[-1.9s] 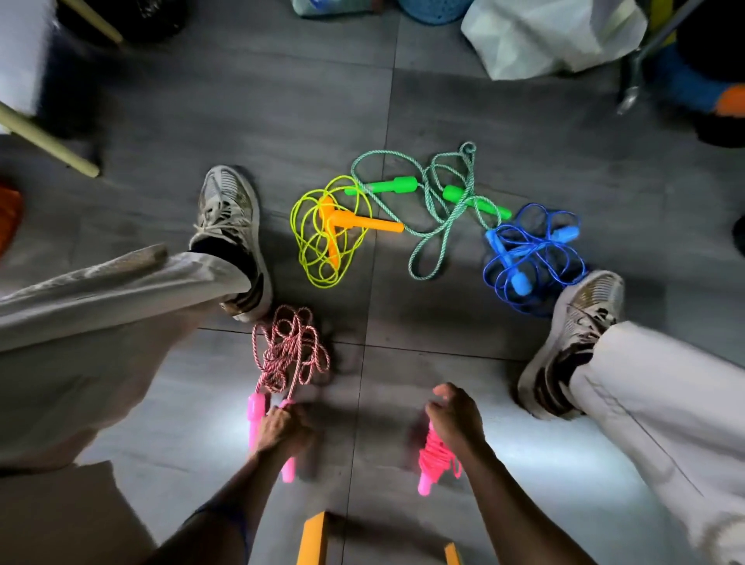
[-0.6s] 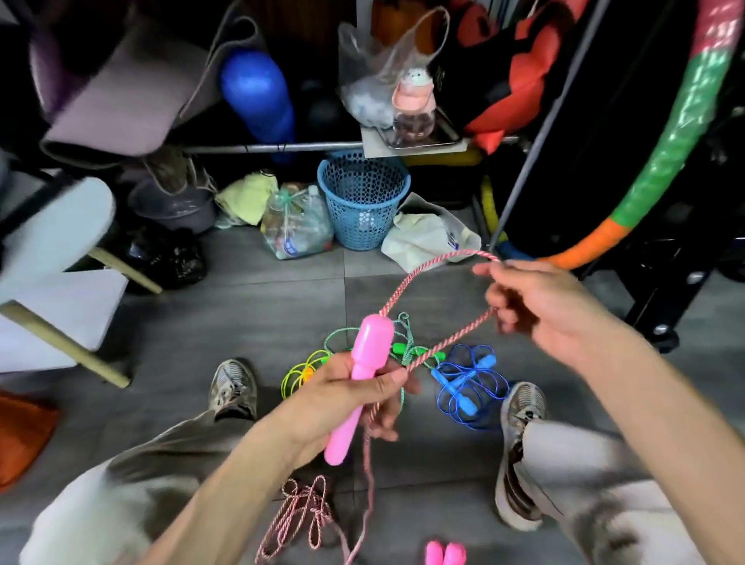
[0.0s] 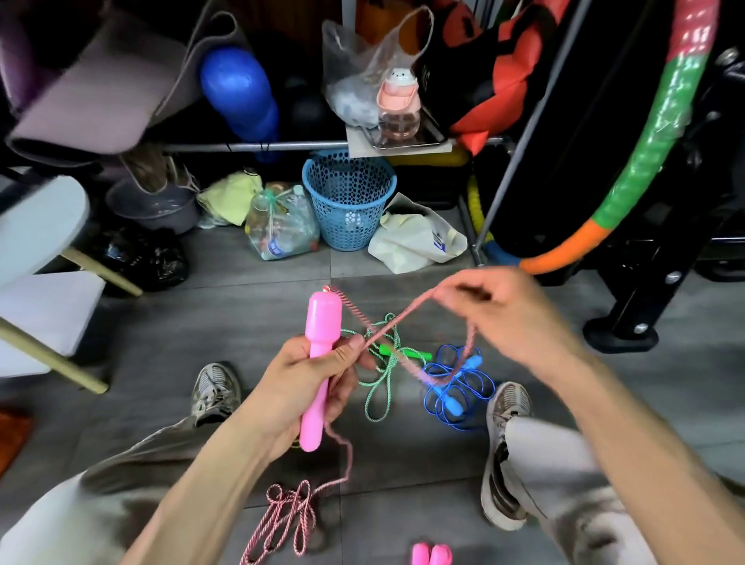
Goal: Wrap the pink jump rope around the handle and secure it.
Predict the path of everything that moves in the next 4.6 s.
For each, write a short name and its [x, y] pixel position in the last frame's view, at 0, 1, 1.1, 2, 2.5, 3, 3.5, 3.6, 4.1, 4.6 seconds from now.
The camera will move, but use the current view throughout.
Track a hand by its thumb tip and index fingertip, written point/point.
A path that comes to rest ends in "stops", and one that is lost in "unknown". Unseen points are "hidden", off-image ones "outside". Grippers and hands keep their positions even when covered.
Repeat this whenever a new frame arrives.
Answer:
pink jump rope with striped cord: [319, 361] [319, 365] [326, 367] [317, 366] [315, 363] [306, 351] [326, 359] [311, 353] [324, 358] [313, 358]
left hand: [365, 345]/[371, 370] [364, 352]/[369, 375] [370, 353]/[372, 379] [359, 352]/[359, 380] [359, 351]/[359, 377] [351, 341]/[358, 355] [373, 351]/[368, 369] [357, 343]/[361, 365] [367, 357]/[371, 375] [356, 353]/[356, 378]
right hand: [440, 290]/[433, 296] [448, 329]/[426, 288] [392, 362]/[371, 329] [388, 347]/[373, 344] [381, 351]/[367, 306] [483, 269]/[481, 263] [415, 312]/[411, 311] [480, 269]/[474, 268] [396, 342]/[386, 337] [367, 363]/[352, 331]

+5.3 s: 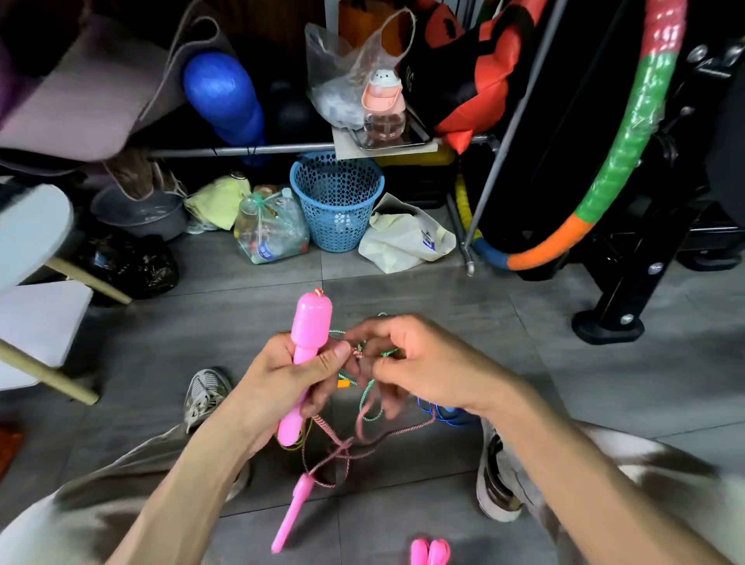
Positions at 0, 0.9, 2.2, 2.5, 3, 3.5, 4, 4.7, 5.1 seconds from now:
pink jump rope with striped cord: [305, 359] [309, 369] [306, 407] [351, 396] [342, 384] [350, 386] [379, 354] stops
left hand: [347, 352]/[356, 372] [360, 366]/[356, 386] [325, 324]/[334, 342] [319, 320]/[344, 324] [375, 368]/[379, 385] [387, 378]/[391, 400] [389, 389]/[400, 377] [381, 376]/[392, 401] [385, 390]/[391, 394]
right hand: [369, 358]/[347, 339] [444, 277]/[436, 282] [320, 405]/[321, 401] [345, 355]/[345, 359] [366, 320]/[360, 325] [350, 327]/[345, 329] [395, 294]/[372, 289] [382, 312]/[359, 299] [385, 313]/[367, 297]

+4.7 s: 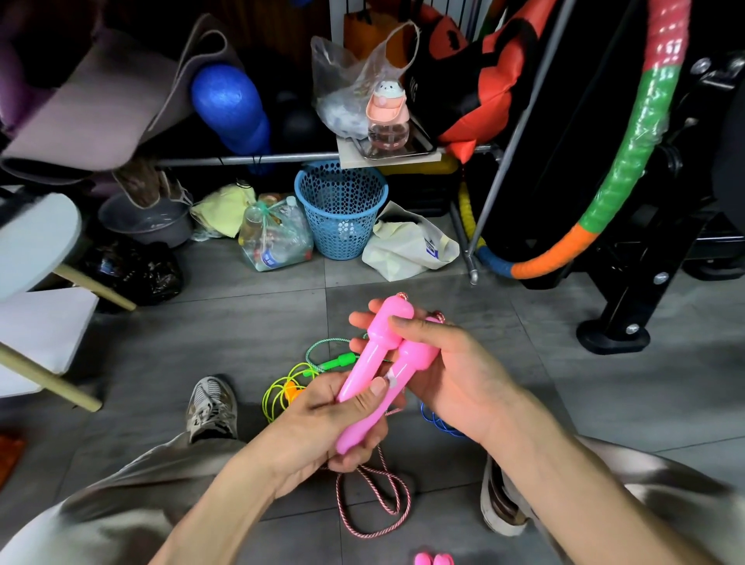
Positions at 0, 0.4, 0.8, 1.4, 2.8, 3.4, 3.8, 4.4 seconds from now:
pink jump rope with striped cord: [382, 367] [381, 366] [385, 366] [358, 342] [407, 393] [345, 337] [341, 333] [422, 422]
left hand: [385, 389]/[396, 415] [389, 403]/[395, 408] [389, 378]/[390, 408] [364, 354]/[372, 377] [391, 427]/[383, 427] [344, 376]/[356, 335] [345, 354]/[350, 317] [413, 442]/[429, 419]
right hand: [386, 325]/[363, 311] [389, 326]/[371, 309] [391, 327]/[370, 307] [388, 333]/[387, 324] [408, 377]/[395, 364] [406, 299]/[397, 303] [375, 361]/[375, 372] [406, 392]/[410, 384]

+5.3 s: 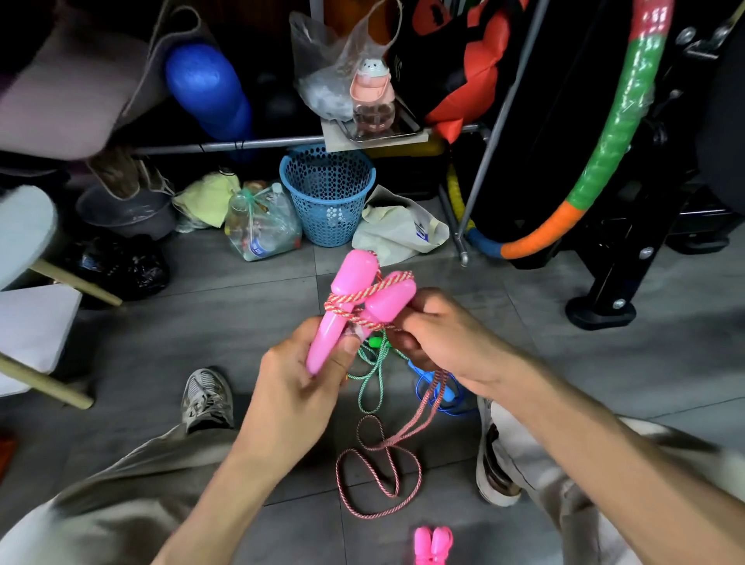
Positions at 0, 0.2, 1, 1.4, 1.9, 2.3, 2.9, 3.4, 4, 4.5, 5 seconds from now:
pink jump rope with striped cord: [354, 309] [350, 301] [385, 343] [378, 334] [357, 303] [337, 313] [427, 413] [337, 309] [329, 304] [377, 356] [415, 409]
left hand: [358, 330]/[354, 345] [353, 330]/[338, 325] [398, 405]/[381, 395] [375, 373]/[387, 398] [360, 347]/[346, 383] [332, 342]/[321, 352] [403, 436]/[386, 426] [336, 348]/[332, 365] [330, 337]/[321, 348] [355, 385]/[353, 379] [388, 424]/[380, 418]
right hand: [387, 321]/[389, 333] [362, 324]/[377, 334] [371, 330]/[391, 333] [363, 318]/[373, 342] [360, 300]/[377, 339] [377, 346]/[378, 373] [393, 389]/[413, 380] [359, 339]/[362, 353] [357, 368]/[370, 386] [396, 396]/[412, 414] [390, 395]/[381, 370]

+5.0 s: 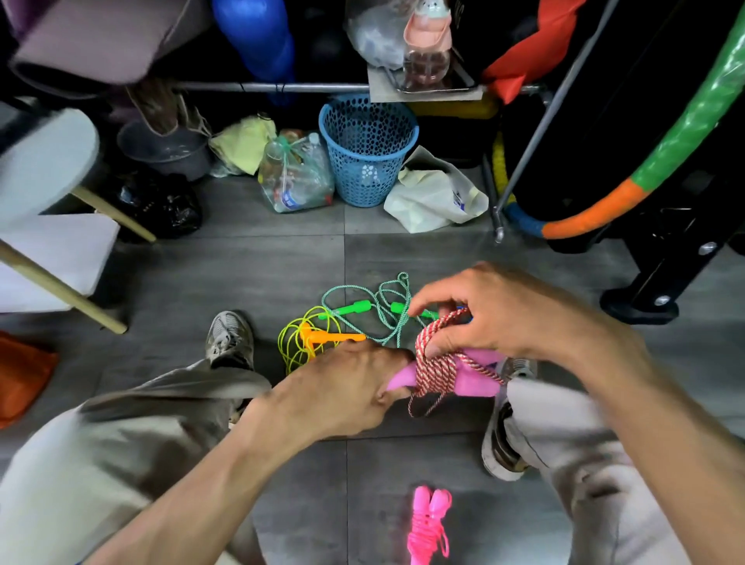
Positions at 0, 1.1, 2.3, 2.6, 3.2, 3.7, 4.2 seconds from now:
pink jump rope with striped cord: [442, 373] [360, 267] [411, 273] [401, 260] [386, 256] [412, 305] [474, 366]
left hand: [411, 384]/[403, 378] [338, 302]/[328, 300] [398, 321]/[415, 344] [397, 315]/[410, 331] [382, 301]/[380, 315] [386, 336]/[381, 320] [425, 375]/[433, 349]
right hand: [419, 355]/[412, 329] [375, 275]/[392, 297] [405, 275]/[403, 305] [407, 302]/[384, 284] [390, 294]/[400, 321] [423, 336]/[442, 354] [421, 347]/[453, 331]

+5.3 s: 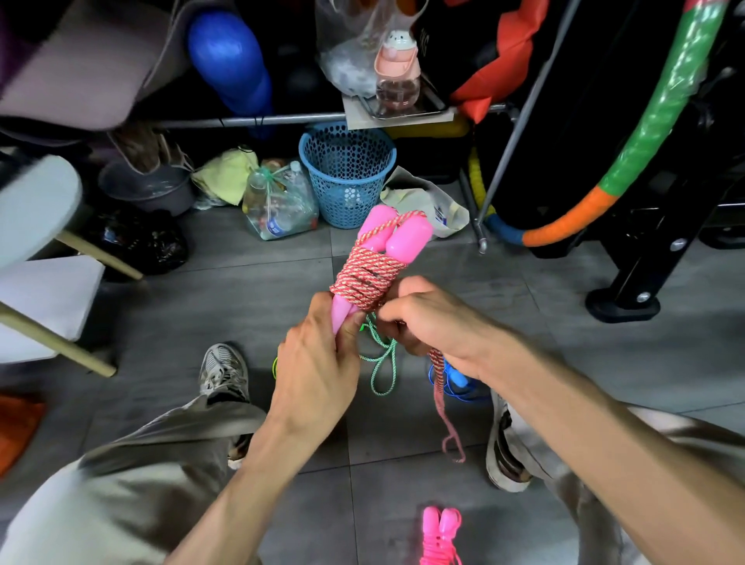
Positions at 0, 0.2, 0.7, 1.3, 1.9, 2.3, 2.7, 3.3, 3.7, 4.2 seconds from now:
pink jump rope with striped cord: [370, 273] [373, 272] [390, 306] [474, 391] [374, 291] [401, 359] [447, 382] [386, 290] [384, 300] [361, 344]
left hand: [357, 310]/[341, 319] [360, 308]/[345, 317] [368, 335]/[357, 326] [435, 405]/[424, 395] [361, 324]/[353, 331] [383, 374]/[369, 374] [413, 407]/[402, 428] [373, 324]/[369, 346] [386, 362]/[378, 330] [381, 401]/[375, 385]
right hand: [387, 317]/[387, 317] [386, 318]/[388, 330] [425, 318]/[445, 337] [427, 338]/[451, 342] [402, 314]/[418, 332] [409, 363]/[425, 342] [405, 323]/[426, 332] [416, 306]/[424, 297] [386, 300]/[382, 288] [362, 380]/[361, 349]

